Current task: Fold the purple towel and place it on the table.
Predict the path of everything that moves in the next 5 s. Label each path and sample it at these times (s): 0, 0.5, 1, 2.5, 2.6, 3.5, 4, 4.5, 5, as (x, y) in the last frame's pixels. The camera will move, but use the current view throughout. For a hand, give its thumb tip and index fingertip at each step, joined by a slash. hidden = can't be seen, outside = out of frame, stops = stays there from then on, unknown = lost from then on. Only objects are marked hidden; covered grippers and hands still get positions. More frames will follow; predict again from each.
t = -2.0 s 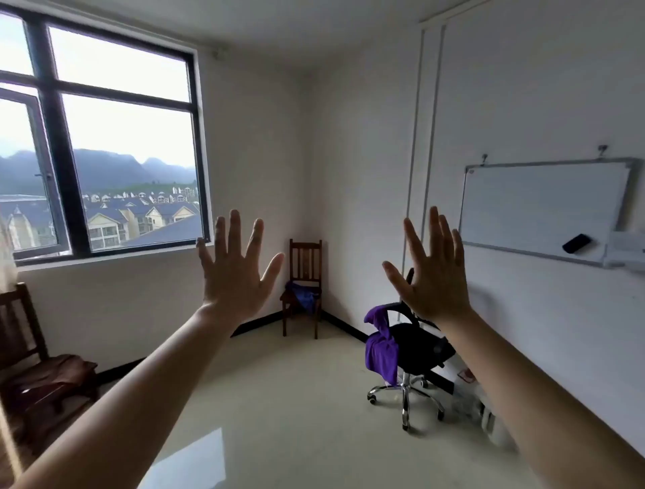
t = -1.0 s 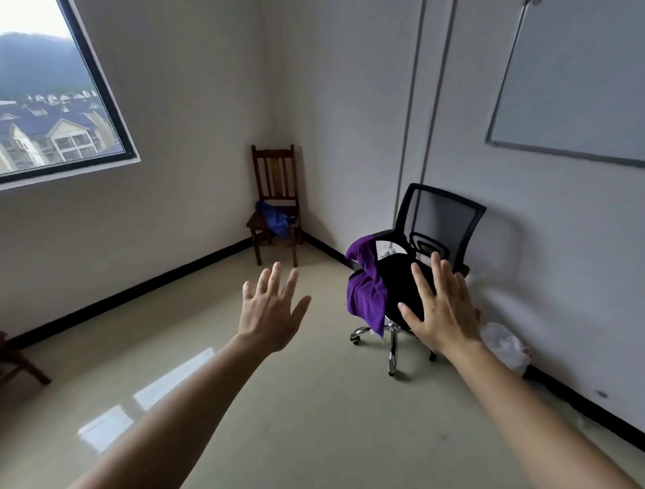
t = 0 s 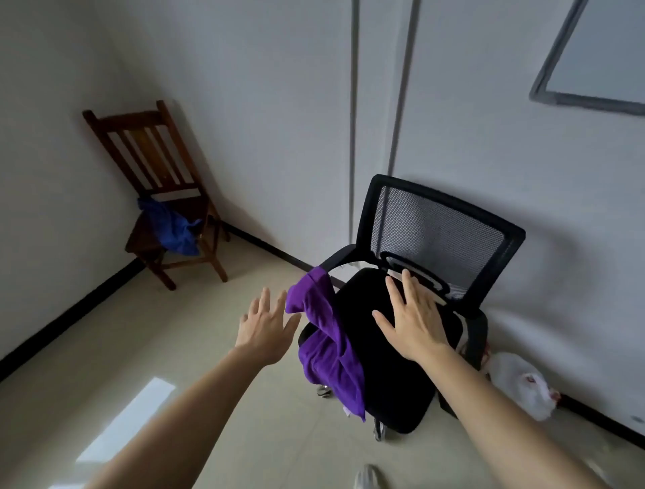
purple towel: (328, 345) (328, 345) (326, 336) (256, 458) (257, 464) (308, 389) (379, 310) (388, 238) (398, 237)
left hand: (300, 309)/(284, 285) (302, 344)/(294, 329) (306, 364)/(301, 363) (217, 365)/(212, 345) (203, 370)/(204, 344) (209, 303)/(236, 291) (281, 195)/(299, 194) (338, 124)/(349, 121) (309, 182)/(315, 193)
right hand: (375, 308)/(392, 274) (362, 345)/(382, 334) (353, 399)/(361, 401) (299, 464)/(351, 415) (296, 475)/(351, 419) (403, 405)/(404, 357) (545, 247)/(547, 251) (542, 154)/(539, 159) (536, 226)/(532, 229)

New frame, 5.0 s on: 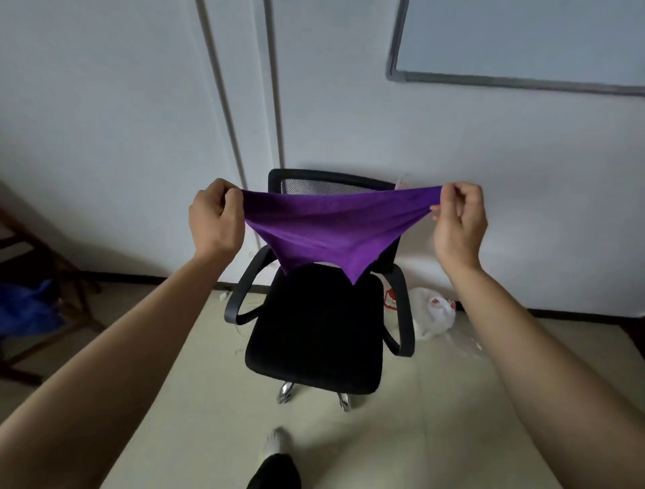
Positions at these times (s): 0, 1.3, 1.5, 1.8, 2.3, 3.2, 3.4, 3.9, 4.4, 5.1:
purple towel: (333, 227) (316, 323) (316, 321) (313, 322) (312, 322) (322, 343) (327, 362) (321, 343) (320, 334) (324, 335)
left hand: (231, 197)/(243, 207) (265, 317)/(266, 317) (273, 292)/(272, 293) (268, 281)/(267, 282) (274, 297)/(264, 294) (279, 391)/(275, 398) (280, 415)/(275, 424) (267, 343)/(267, 342) (273, 308)/(265, 317) (327, 357)/(321, 321)
right hand: (449, 184)/(446, 188) (364, 309)/(367, 314) (360, 286)/(362, 291) (353, 276)/(356, 280) (348, 288)/(358, 291) (371, 376)/(379, 393) (382, 395)/(389, 410) (370, 330)/(367, 329) (358, 304)/(362, 308) (353, 323)/(369, 337)

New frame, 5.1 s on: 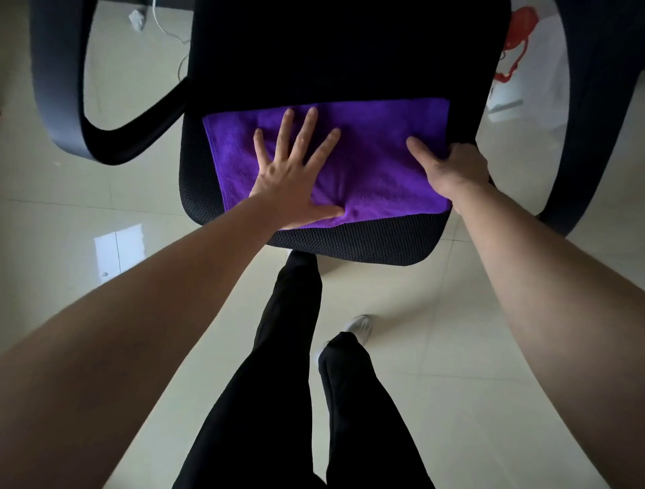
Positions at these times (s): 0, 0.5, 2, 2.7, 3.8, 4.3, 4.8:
purple towel: (338, 161) (346, 160) (271, 173) (314, 200) hidden outside outside
left hand: (342, 216)/(333, 129) (353, 218)/(335, 130) (229, 143)/(208, 155) (286, 207)/(276, 179) unknown
right hand: (410, 137)/(434, 160) (421, 122)/(444, 144) (298, 215)/(302, 136) (354, 224)/(356, 177) outside outside outside

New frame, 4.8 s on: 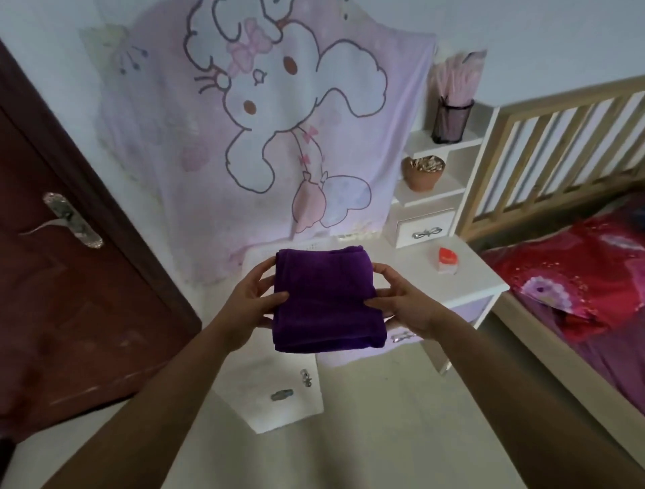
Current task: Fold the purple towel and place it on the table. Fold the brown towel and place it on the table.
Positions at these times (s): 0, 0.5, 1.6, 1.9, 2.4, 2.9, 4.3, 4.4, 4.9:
purple towel: (326, 299) (298, 249) (294, 267) (296, 277) (297, 260) (297, 260) hidden hidden hidden
left hand: (290, 293)/(282, 257) (278, 254)/(270, 236) (287, 283)/(292, 260) (286, 297)/(285, 266) (298, 234)/(292, 227) (534, 223)/(528, 185) unknown
right hand: (368, 304)/(362, 272) (329, 258)/(326, 235) (302, 279)/(298, 251) (313, 294)/(309, 264) (339, 244)/(339, 218) (620, 263)/outside unknown

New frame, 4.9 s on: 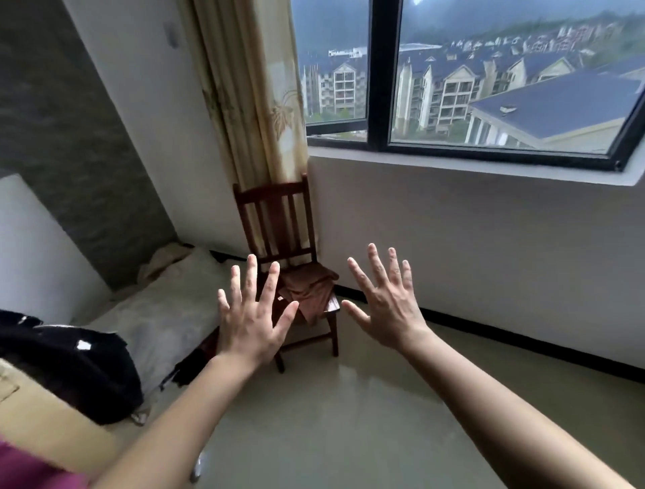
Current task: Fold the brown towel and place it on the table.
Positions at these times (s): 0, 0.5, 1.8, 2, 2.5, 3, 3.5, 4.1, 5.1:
brown towel: (307, 289) (307, 289) (306, 285) (306, 285) (300, 289) (291, 287) (289, 291) (294, 298) (276, 242)
left hand: (293, 304)/(272, 266) (286, 229)/(274, 215) (285, 299)/(282, 299) (282, 307)/(279, 308) (275, 314)/(273, 314) (264, 313)/(261, 310) (256, 321)/(252, 318) (257, 314)/(257, 310) (238, 235)/(241, 232)
right hand: (344, 303)/(354, 260) (323, 234)/(328, 213) (311, 314)/(315, 320) (314, 314)/(320, 313) (318, 320)/(320, 316) (297, 305)/(300, 308) (272, 304)/(273, 302) (316, 292)/(325, 280) (296, 229)/(299, 229)

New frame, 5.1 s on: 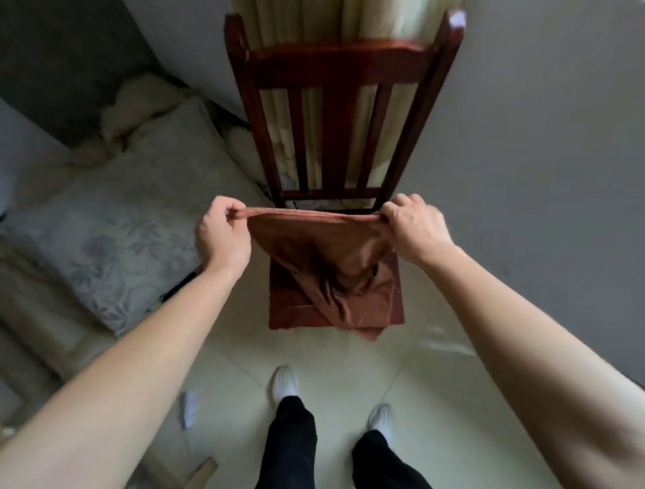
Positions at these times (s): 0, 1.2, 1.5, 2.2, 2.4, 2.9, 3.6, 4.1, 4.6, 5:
brown towel: (328, 262) (381, 134) (348, 107) (310, 66) (329, 179) (362, 369) (349, 320) (336, 280) stops
right hand: (380, 219)/(387, 215) outside outside outside (642, 83)/(610, 92) (479, 396)/(468, 391) (439, 326)/(428, 322) (376, 242)/(372, 240) (367, 245)/(365, 232) (369, 245)/(369, 240)

